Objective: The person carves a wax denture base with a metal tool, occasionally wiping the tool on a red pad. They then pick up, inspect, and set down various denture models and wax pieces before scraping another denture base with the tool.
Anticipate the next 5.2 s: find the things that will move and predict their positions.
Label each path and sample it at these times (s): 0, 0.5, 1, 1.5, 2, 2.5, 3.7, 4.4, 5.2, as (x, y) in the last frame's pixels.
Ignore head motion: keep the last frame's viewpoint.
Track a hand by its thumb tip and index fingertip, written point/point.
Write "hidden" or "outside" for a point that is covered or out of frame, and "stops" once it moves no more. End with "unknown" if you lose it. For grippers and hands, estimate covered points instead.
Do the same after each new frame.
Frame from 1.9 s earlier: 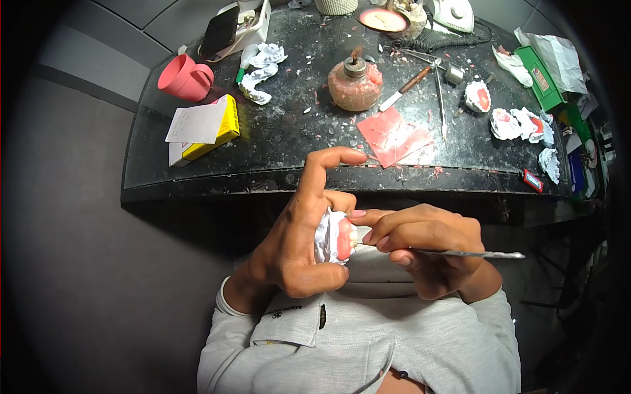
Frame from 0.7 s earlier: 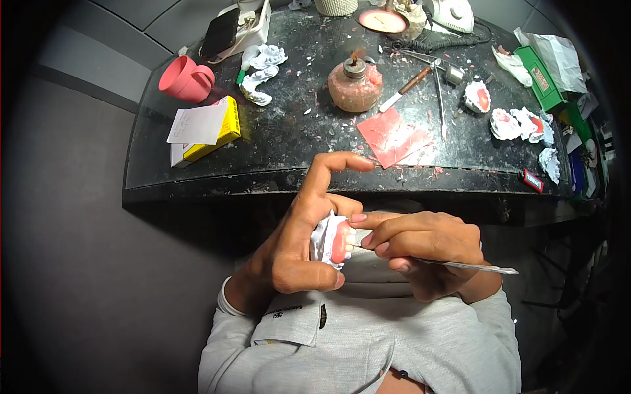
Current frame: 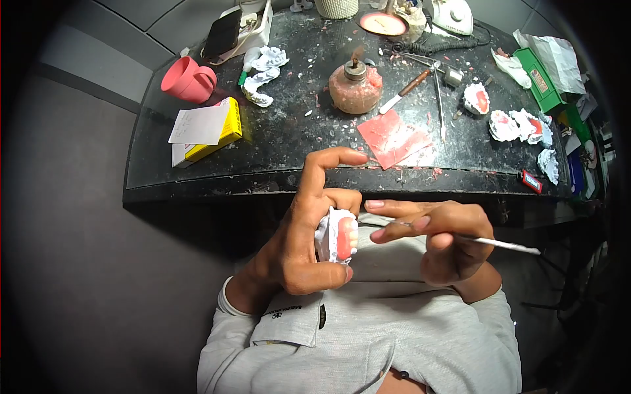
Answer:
metal wax carving tool: (461, 237) (444, 244) (439, 236) (484, 214) (431, 260) (424, 261) (442, 252) (436, 219) (426, 209)
left hand: (341, 262)/(360, 166) (341, 252)/(339, 147) (345, 248)/(332, 146) (355, 256)/(331, 146) (346, 269)/(351, 150) (337, 278)/(365, 156) (353, 264)/(369, 154) (355, 273)/(350, 150) (357, 261)/(349, 145)
right hand: (424, 243)/(413, 220) (411, 250)/(396, 234) (384, 243)/(382, 232) (450, 260)/(432, 217) (389, 269)/(377, 245) (377, 266)/(370, 246) (399, 256)/(384, 235) (405, 232)/(387, 224) (400, 225)/(377, 219)

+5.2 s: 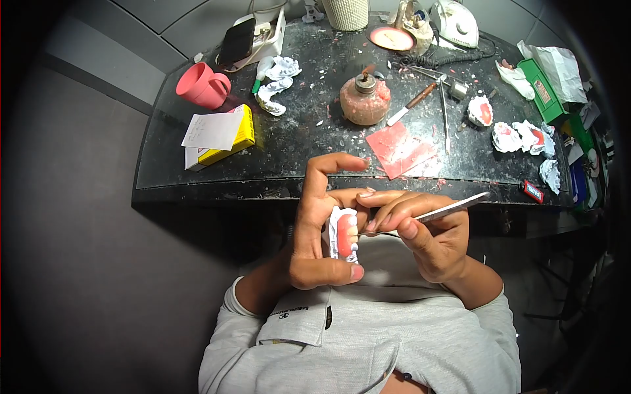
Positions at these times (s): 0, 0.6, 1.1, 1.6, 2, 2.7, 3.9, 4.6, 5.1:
metal wax carving tool: (429, 216) (456, 184) (473, 182) (455, 221) (510, 191) (492, 164) (479, 152) (440, 146) (440, 146)
dental cast with pink wax and teeth: (343, 234) (342, 222) (340, 210) (353, 214) (342, 208) (301, 197) (251, 160) (365, 172) (449, 163)
left hand: (364, 263)/(358, 155) (369, 243)/(339, 149) (368, 227)/(353, 189) (389, 245)/(346, 148) (382, 250)/(335, 146) (359, 218)/(278, 163) (219, 147)/(276, 120) (364, 166)/(364, 100) (399, 245)/(365, 124)
right hand: (404, 230)/(383, 224) (454, 187)/(436, 183) (465, 196)/(454, 186) (417, 210)/(404, 191) (504, 182)/(474, 151) (484, 145)/(468, 128) (477, 141)/(460, 131) (433, 202)/(390, 185) (480, 186)/(466, 148)

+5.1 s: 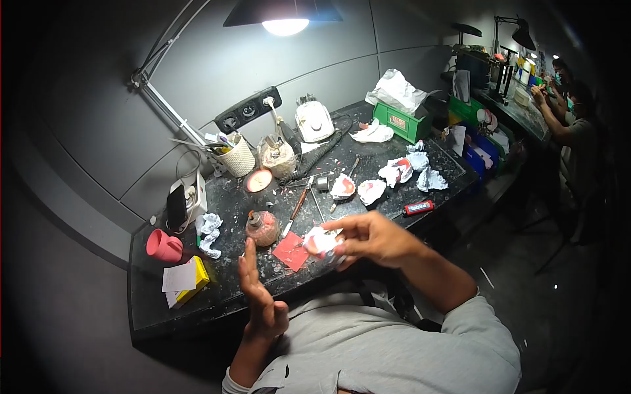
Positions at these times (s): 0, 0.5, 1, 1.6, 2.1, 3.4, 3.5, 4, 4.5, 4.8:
dental cast with pink wax and teeth: (321, 241) (367, 162) (360, 161) stops
arch-shaped dental cast with red wax: (395, 171) hidden hidden hidden (400, 169) (359, 155) (357, 154) stops
left hand: (285, 304)/(239, 252) (228, 284)/(198, 251) (225, 270)/(195, 254) (233, 270)/(197, 256) (231, 271)/(193, 259) unknown
right hand: (335, 245)/(322, 226) (372, 157)/(381, 142) (377, 163)/(389, 160) (370, 146)/(361, 141) (394, 159)/(403, 139) (360, 171)/(363, 139) (359, 171)/(359, 135) (362, 168)/(357, 133) stops

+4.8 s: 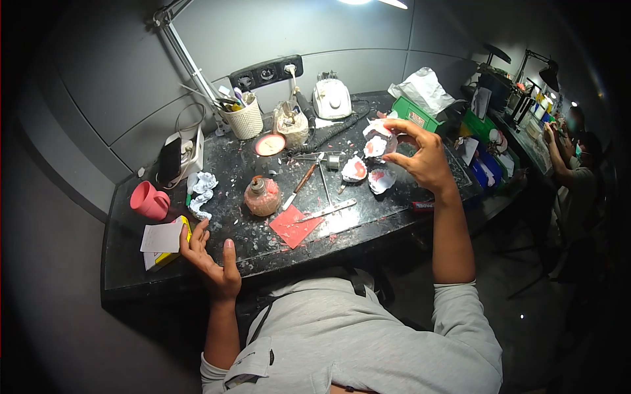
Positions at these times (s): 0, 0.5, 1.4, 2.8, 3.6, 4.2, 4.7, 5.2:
white dental cast with red wax plate: (354, 170) (354, 170) (354, 170) (354, 170) (420, 146) (376, 150) stops
white dental cast with pale pink patch: (382, 180) (382, 180) (382, 180) (382, 180) (382, 180) (382, 180) (381, 181) (281, 240)
arch-shaped dental cast with red wax: (382, 135) (383, 132) (381, 141) (408, 159) stops
left hand: (226, 241)/(186, 221) (227, 241)/(186, 220) (228, 240)/(188, 220) (228, 240)/(193, 219) (223, 239)/(195, 222) (215, 245)/(196, 224) (219, 234)/(210, 216) (284, 260)/(268, 210)
right hand: (386, 155)/(385, 121) (392, 147)/(388, 122) (388, 156)/(385, 127) (352, 179)/(368, 164) (416, 150)/(424, 131) (414, 146)/(424, 130) (388, 178)/(394, 169) (296, 225)/(293, 215)

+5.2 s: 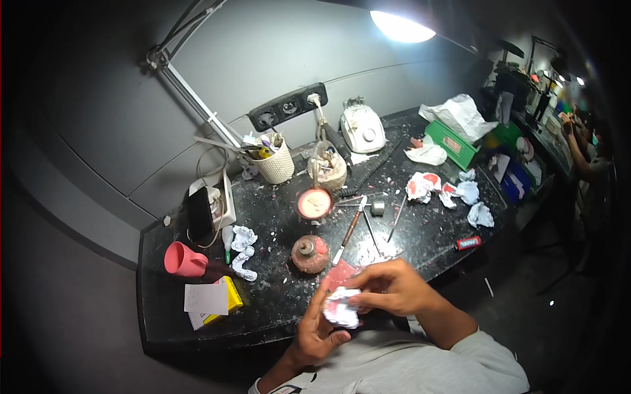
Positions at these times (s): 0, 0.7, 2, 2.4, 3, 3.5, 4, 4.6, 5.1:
dental cast with pink wax and teeth: (431, 181) (431, 181) (431, 181) (431, 181) (425, 184) (411, 190) (411, 188) (413, 180) (415, 170)
white dental cast with red wax plate: (418, 188) (418, 188) hidden (402, 216) (408, 226) stops
white dental cast with pale pink patch: (341, 307) (233, 229) (237, 241) stops
left hand: (347, 328)/(322, 276) (256, 227)/(231, 210) (262, 238)/(229, 223) stops
right hand: (356, 295)/(352, 283) (346, 220)/(359, 212) (404, 181)/(414, 169) (389, 191)/(400, 185) (426, 187)/(428, 172) (420, 186)/(412, 171) (418, 185)/(416, 175) (416, 176)/(414, 164) (420, 169)/(416, 156)

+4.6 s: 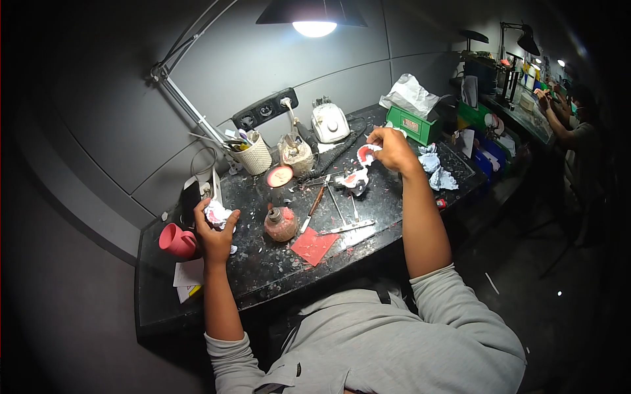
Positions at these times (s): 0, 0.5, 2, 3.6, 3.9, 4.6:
dental cast with pink wax and teeth: (369, 155) (369, 145) (376, 164) (351, 166) (358, 150) (353, 161)
right hand: (374, 152)/(370, 142) (376, 145)/(370, 134) (384, 155)/(378, 150) (355, 162)/(355, 156) (360, 144)/(361, 138) (362, 182)/(352, 169)

